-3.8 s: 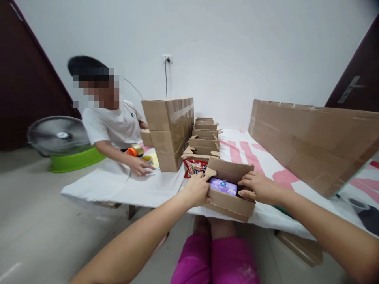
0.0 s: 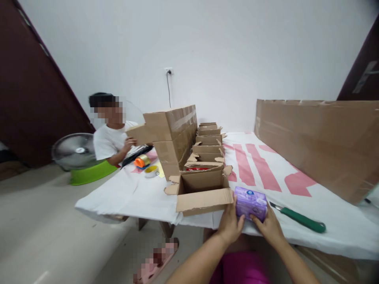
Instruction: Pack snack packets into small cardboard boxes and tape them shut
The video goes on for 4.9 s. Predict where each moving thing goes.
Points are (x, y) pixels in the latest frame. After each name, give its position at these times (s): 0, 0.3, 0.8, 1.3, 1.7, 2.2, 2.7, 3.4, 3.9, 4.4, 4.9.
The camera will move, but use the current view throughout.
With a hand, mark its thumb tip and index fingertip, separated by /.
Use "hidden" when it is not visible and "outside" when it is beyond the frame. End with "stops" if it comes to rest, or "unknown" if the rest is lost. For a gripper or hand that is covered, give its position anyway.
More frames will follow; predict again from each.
purple tissue pack: (250, 204) (251, 204) (250, 203) (250, 203) (249, 204) (271, 199) (245, 147) (231, 221) (213, 215) (206, 215) (204, 215)
left hand: (243, 216)/(237, 195) (241, 214)/(236, 195) (238, 214)/(236, 196) (238, 214)/(235, 195) (237, 214)/(235, 195) (254, 222)/(249, 195) (243, 150)/(235, 133) (218, 245)/(213, 219) (206, 223)/(200, 209) (191, 222)/(191, 215) (199, 223)/(192, 207)
right hand: (252, 212)/(259, 198) (252, 212)/(260, 197) (252, 212)/(260, 197) (251, 213)/(262, 196) (251, 213)/(262, 197) (269, 210)/(278, 195) (246, 151)/(253, 142) (236, 234)/(237, 205) (219, 225)/(225, 202) (219, 230)/(220, 204) (219, 225)/(219, 204)

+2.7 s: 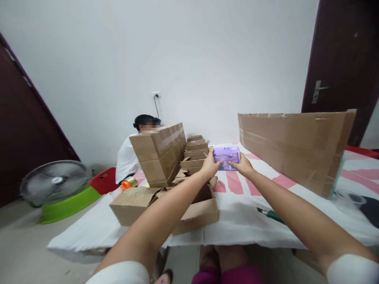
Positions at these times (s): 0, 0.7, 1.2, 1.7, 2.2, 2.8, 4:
purple tissue pack: (226, 158) (219, 231) (203, 229) (196, 230) (194, 231) (187, 226) (198, 190)
left hand: (224, 160)/(216, 146) (208, 260)/(202, 232) (197, 239)/(191, 225) (181, 240)/(181, 234) (189, 240)/(181, 224) (181, 230)/(173, 220) (194, 195)/(189, 188)
right hand: (227, 161)/(233, 152) (225, 244)/(225, 214) (209, 239)/(214, 213) (210, 244)/(210, 216) (209, 238)/(209, 217) (212, 240)/(209, 230) (211, 238)/(209, 233)

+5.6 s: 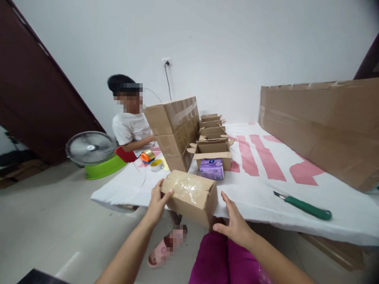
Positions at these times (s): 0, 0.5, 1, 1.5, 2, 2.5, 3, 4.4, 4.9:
small cardboard box: (189, 197) (252, 197) (254, 196) (249, 196) (244, 194) stops
green utility knife: (303, 206) (303, 206) (303, 206) (303, 206) (306, 207) (296, 197) (252, 171) (265, 182) (259, 181)
left hand: (171, 189)/(163, 179) (220, 203)/(216, 190) (211, 190)/(212, 185) (210, 190)/(210, 187) (205, 186)/(205, 184) (205, 182)/(206, 182) (217, 182)/(217, 180) stops
right hand: (215, 226)/(223, 193) (270, 199)/(273, 187) (271, 202)/(272, 191) (265, 203)/(268, 192) (285, 198)/(281, 193) (297, 196)/(291, 191) (256, 171)/(247, 166) (255, 183)/(241, 178) (248, 183)/(234, 176)

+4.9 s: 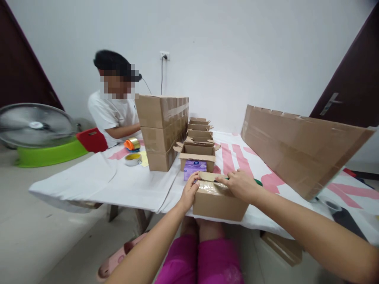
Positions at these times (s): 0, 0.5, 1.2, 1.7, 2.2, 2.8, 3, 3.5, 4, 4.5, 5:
small cardboard box: (220, 197) (221, 197) (221, 197) (221, 197) (222, 197) (227, 198) (226, 197) (225, 196) (226, 196) (226, 196) (233, 187)
green utility knife: (243, 181) (266, 184) (268, 202) (272, 212) stops
pink and blue wipes packet: hidden hidden hidden hidden hidden (217, 192) (217, 192) (217, 192) (209, 191) (211, 191) (214, 182)
left hand: (199, 182)/(202, 179) (199, 182)/(202, 180) (199, 181)/(202, 179) (199, 181)/(202, 178) (199, 181)/(203, 177) (199, 212)/(204, 210) (200, 210)/(204, 206) (210, 203)/(211, 189) (207, 203)/(204, 194) (209, 203)/(211, 195) (213, 201)/(210, 192)
right hand: (230, 185)/(218, 178) (251, 185)/(236, 181) (263, 199)/(255, 195) (238, 179)/(236, 173) (226, 169)/(227, 169) (227, 175)/(225, 175) (220, 190)/(214, 189) (211, 181)/(204, 170) (220, 194)/(216, 190) (221, 196)/(218, 190) (227, 191)/(221, 174)

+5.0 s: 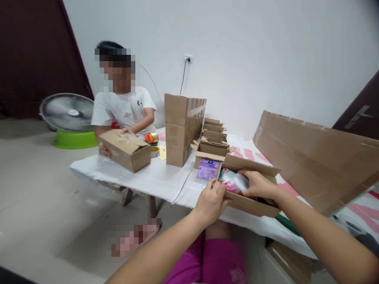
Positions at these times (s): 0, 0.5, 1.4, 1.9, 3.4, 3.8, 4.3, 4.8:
small cardboard box: (247, 189) (248, 191) (206, 178) (205, 180) (205, 180) (205, 180) (206, 177) (211, 169)
pink and blue wipes packet: (233, 181) (238, 180) (264, 179) (249, 207) (253, 145) (264, 192) (246, 207) (244, 207)
left hand: (228, 199)/(226, 191) (226, 195)/(223, 186) (192, 182)/(187, 173) (224, 212)/(232, 206) (250, 145)/(233, 129) (239, 211)/(239, 187) (205, 198)/(204, 192) (210, 188)/(211, 179)
right hand: (243, 192)/(236, 176) (244, 191)/(240, 173) (270, 184)/(268, 167) (246, 219)/(244, 192) unknown

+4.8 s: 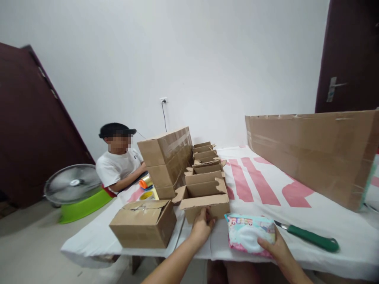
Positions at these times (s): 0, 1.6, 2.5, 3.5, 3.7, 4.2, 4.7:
small cardboard box: (204, 199) (202, 178) stops
pink and blue wipes packet: (251, 234) (252, 234) (201, 195) stops
small cardboard box: (143, 223) (143, 223) (143, 223) (158, 229) (185, 230) (232, 230) (231, 230)
left hand: (211, 221)/(209, 210) (256, 243)/(253, 205) (202, 199)/(206, 186) (141, 214)/(139, 212) (164, 214)/(159, 206) (209, 216)/(203, 204) (196, 228)/(196, 223)

